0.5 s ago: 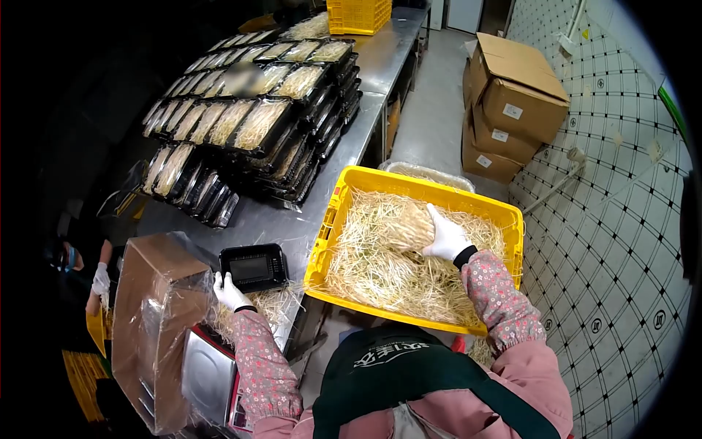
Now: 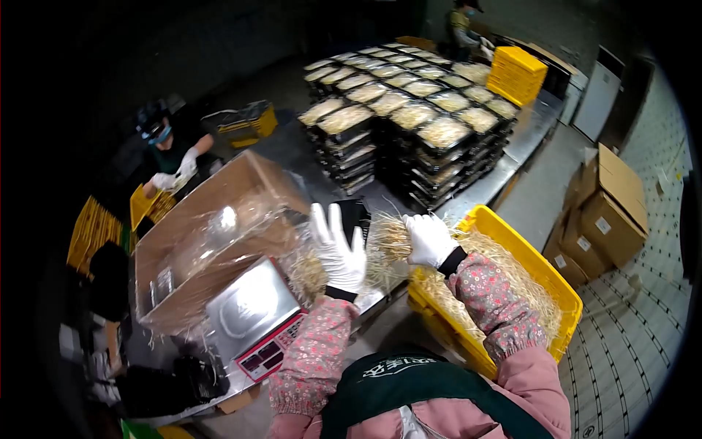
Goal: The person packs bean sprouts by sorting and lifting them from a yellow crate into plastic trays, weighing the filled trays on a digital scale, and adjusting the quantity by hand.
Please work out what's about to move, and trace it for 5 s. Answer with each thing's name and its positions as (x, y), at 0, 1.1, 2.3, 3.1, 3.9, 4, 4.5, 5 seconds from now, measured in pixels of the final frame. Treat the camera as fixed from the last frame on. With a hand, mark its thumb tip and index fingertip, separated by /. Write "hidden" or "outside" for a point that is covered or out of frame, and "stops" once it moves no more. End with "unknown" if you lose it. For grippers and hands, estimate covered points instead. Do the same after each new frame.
black plastic tray: (350, 222) (258, 298) stops
bunch of bean sprouts: (393, 238) (253, 294) (245, 300) (255, 289) (248, 293) (251, 292) (250, 289) hidden
left hand: (353, 230)/(335, 205) (248, 298)/(235, 283) (239, 299)/(226, 285) (259, 298)/(240, 279) (243, 297)/(235, 284) (243, 296)/(237, 285) (232, 288)/(227, 278) (260, 289)/(253, 278)
right hand: (408, 251)/(410, 230) (274, 295)/(262, 275) (249, 304)/(227, 289) (269, 278)/(269, 275) (265, 290)/(233, 277) (261, 289)/(254, 286) (272, 269)/(269, 266) (240, 281)/(245, 276)

